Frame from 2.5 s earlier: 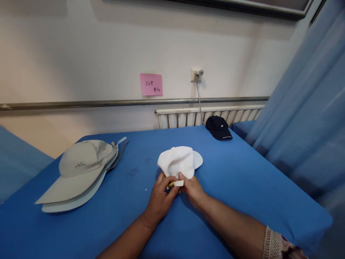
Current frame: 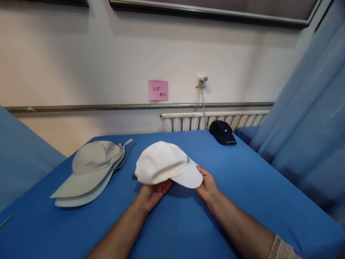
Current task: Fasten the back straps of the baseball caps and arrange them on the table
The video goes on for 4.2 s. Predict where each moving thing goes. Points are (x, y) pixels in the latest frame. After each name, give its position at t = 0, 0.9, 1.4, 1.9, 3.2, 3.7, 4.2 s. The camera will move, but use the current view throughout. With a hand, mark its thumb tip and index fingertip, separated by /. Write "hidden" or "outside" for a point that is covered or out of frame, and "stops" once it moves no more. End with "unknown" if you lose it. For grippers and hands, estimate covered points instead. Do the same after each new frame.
white baseball cap with black logo: (166, 165) (93, 135) (89, 149) (84, 163) stops
dark navy baseball cap: (222, 132) (222, 132) (222, 132) (222, 132) (170, 166) (172, 165) (174, 166)
left hand: (159, 174)/(165, 173) (70, 162)/(72, 162) unknown
right hand: (195, 166)/(189, 162) (180, 186)/(179, 186) (179, 186)/(178, 186) (208, 151)/(211, 147) (192, 169)/(191, 167) (179, 176)/(179, 180) (179, 178)/(177, 186)

